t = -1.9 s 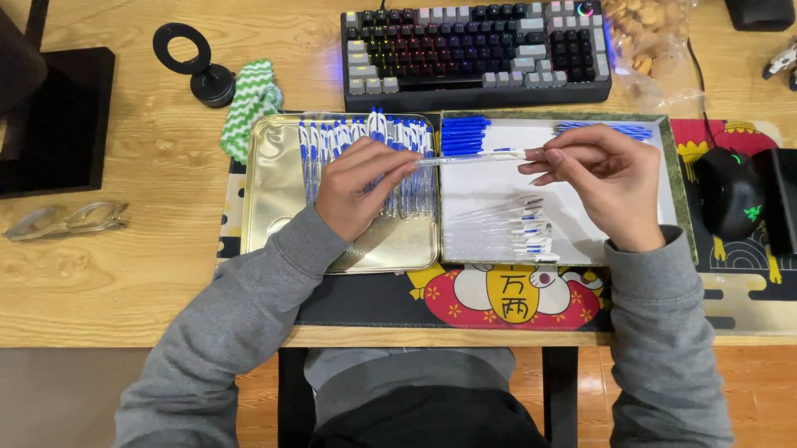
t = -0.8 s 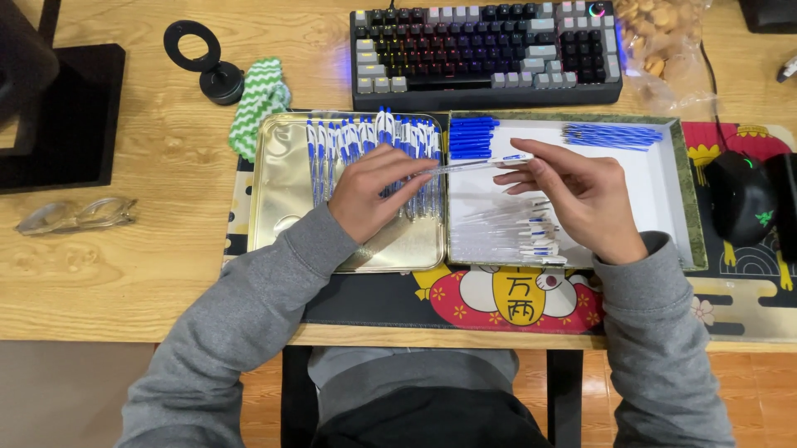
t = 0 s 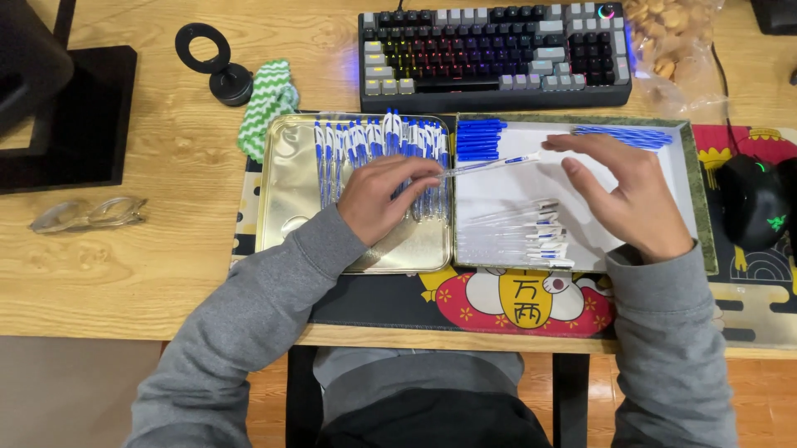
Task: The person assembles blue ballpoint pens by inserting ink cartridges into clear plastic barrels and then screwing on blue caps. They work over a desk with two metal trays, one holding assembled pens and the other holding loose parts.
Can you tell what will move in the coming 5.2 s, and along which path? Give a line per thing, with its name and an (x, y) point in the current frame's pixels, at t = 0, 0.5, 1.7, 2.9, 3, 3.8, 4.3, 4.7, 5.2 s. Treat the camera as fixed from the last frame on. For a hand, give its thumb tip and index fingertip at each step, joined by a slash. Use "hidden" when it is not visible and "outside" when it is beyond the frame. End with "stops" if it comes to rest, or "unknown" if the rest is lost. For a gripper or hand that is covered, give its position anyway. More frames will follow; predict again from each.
clear pen barrel with white clip: (486, 165) (486, 160) (486, 162) (486, 164) (487, 166) (490, 183) (490, 193) (489, 195) (492, 201)
thin blue ink cartridge: hidden hidden (604, 173) (597, 169) (599, 181) (585, 196) (564, 197) (539, 198) (524, 206)
left hand: (435, 183)/(440, 172) (434, 181)/(441, 172) (434, 184)/(442, 169) (433, 182)/(443, 170) (434, 183)/(444, 170) (437, 191)/(447, 177) (439, 196)/(450, 183) stops
right hand: (567, 160)/(548, 145) (592, 165)/(583, 147) (585, 179)/(587, 169) (586, 167)/(593, 164) (580, 176)/(584, 171) (549, 192)/(548, 190) (543, 183)/(543, 185) (520, 185)/(511, 187) (510, 201)/(493, 199)

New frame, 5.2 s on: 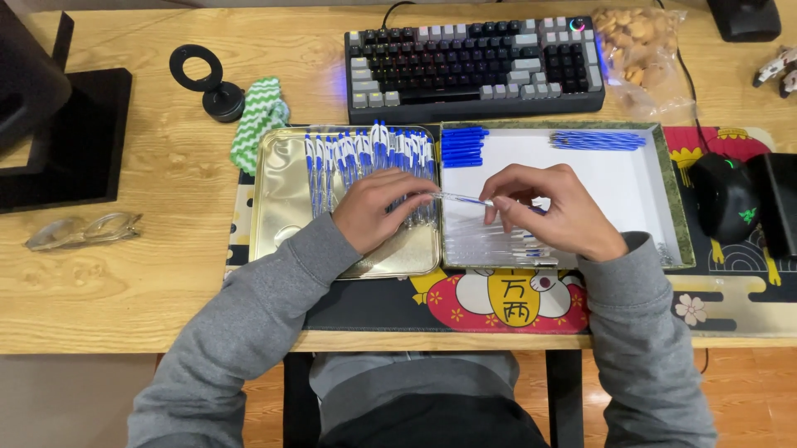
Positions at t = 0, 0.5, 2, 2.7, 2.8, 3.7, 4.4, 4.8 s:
clear pen barrel with white clip: (476, 202) (476, 207) (486, 206) (485, 206) (485, 206) (486, 193) stops
thin blue ink cartridge: (506, 205) (487, 211) hidden hidden hidden hidden hidden hidden
right hand: (493, 200)/(477, 200) (495, 208)/(485, 228) (542, 215)/(484, 205) (530, 213)/(488, 208) (529, 213)/(486, 208) (547, 195)/(501, 196) (553, 195)/(505, 192) (554, 190)/(505, 190)

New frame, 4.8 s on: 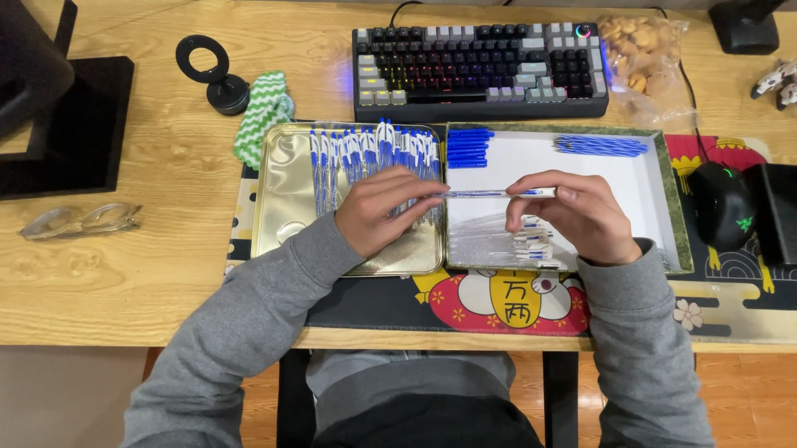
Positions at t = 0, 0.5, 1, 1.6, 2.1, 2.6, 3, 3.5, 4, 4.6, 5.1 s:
clear pen barrel with white clip: (496, 193) (493, 187) (490, 182) (487, 178) (487, 176) (486, 177) (484, 176) (483, 171) (477, 163) stops
blue pen cap: hidden hidden hidden hidden hidden hidden (486, 184) (523, 152) (552, 142) stops
left hand: (437, 203)/(449, 190) (431, 201)/(448, 185) (433, 194)/(448, 181) (430, 189)/(444, 176) (430, 188)/(444, 177) (431, 188)/(445, 178) (432, 188)/(444, 177) (429, 185)/(440, 173) (424, 183)/(432, 168) (422, 180)/(431, 165) (427, 185)/(433, 170)
right hand: (560, 193)/(511, 191) (574, 167)/(504, 174) (491, 157)/(483, 142) (489, 181)/(482, 161) (486, 182)/(479, 173) (478, 188)/(475, 177) (474, 185)/(479, 178) (534, 155)/(535, 141) (576, 129)/(570, 129) (573, 134)/(571, 133) (576, 138)/(553, 120)

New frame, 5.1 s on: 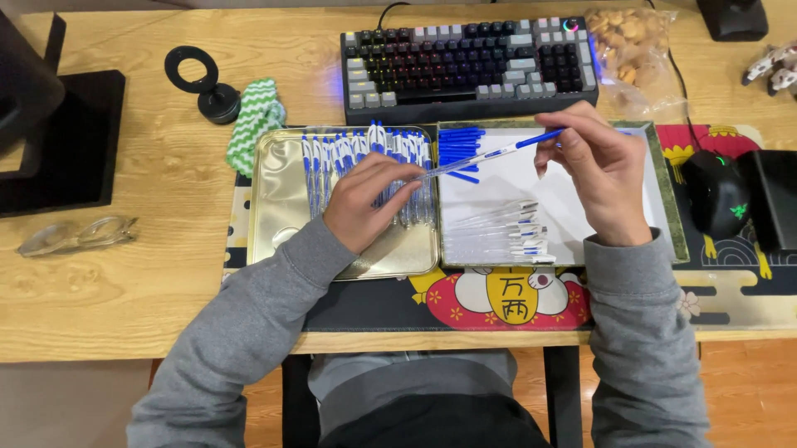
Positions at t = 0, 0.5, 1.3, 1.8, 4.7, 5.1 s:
clear pen barrel with white clip: (464, 163) (469, 162) (466, 183) (471, 185) (379, 118) (380, 162)
blue pen cap: (539, 138) (535, 139) (511, 178) (516, 183) (386, 74) (382, 128)
left hand: (417, 187)/(422, 172) (419, 187)/(434, 170) (422, 199)/(434, 183) (425, 200)/(433, 184) (377, 163)/(375, 146) (388, 196)/(376, 144)
right hand: (561, 134)/(539, 117) (563, 129)/(533, 119) (517, 170)/(488, 174) (494, 194)/(477, 183) unknown

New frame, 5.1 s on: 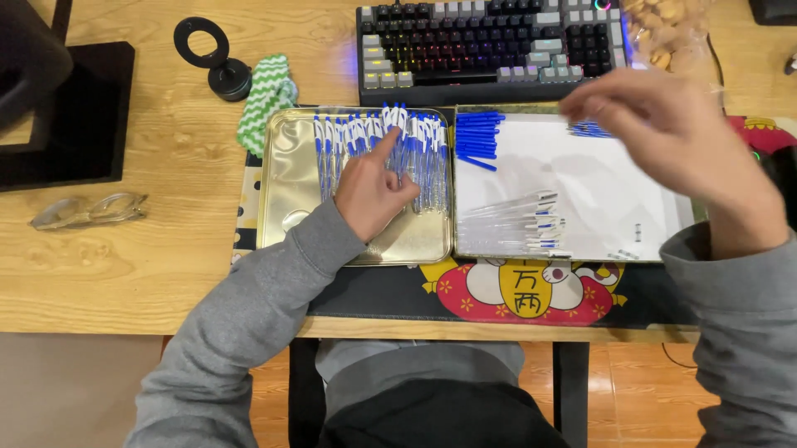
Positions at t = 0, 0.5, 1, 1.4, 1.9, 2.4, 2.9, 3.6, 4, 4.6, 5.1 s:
clear pen barrel with white clip: (509, 204) (509, 204) (509, 202) (509, 205) (517, 169) (494, 188) (488, 172) stops
black computer mouse: (749, 187) (749, 187) (749, 187) (749, 187) (749, 187) (749, 187) (753, 184) (733, 190) stops
left hand: (406, 179)/(395, 125) (382, 151)/(396, 140) (382, 150)/(393, 142) (387, 147)/(398, 153) (429, 168)/(443, 158) (444, 193)/(456, 183) (443, 189)/(450, 176) stops
right hand: (593, 104)/(569, 108) (513, 170)/(499, 163) (511, 211)/(506, 205) (514, 209)/(514, 205) (508, 182)/(505, 170) (499, 187)/(492, 169) (745, 186)/(759, 167) (727, 201)/(745, 159) (723, 201)/(744, 160) (710, 201)/(751, 156) (710, 197)/(746, 155)

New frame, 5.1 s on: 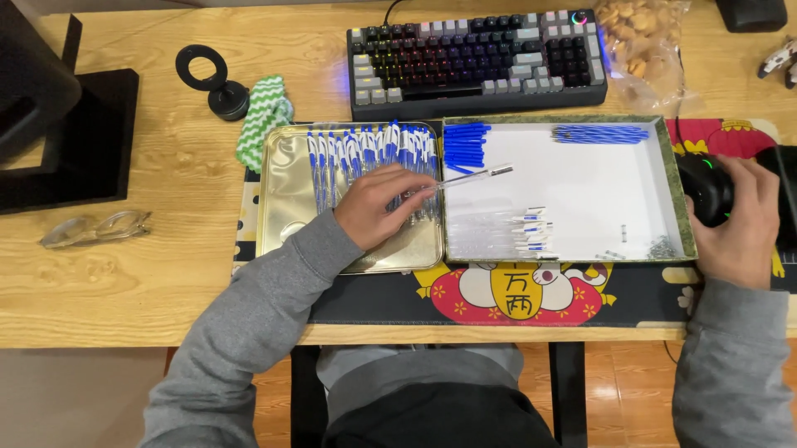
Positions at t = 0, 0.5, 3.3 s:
clear pen barrel with white clip: (468, 178) (468, 176) (448, 152)
black computer mouse: (706, 189) (705, 189) (721, 196)
left hand: (428, 197)/(436, 185) (428, 197)/(437, 183) (419, 175)/(430, 163)

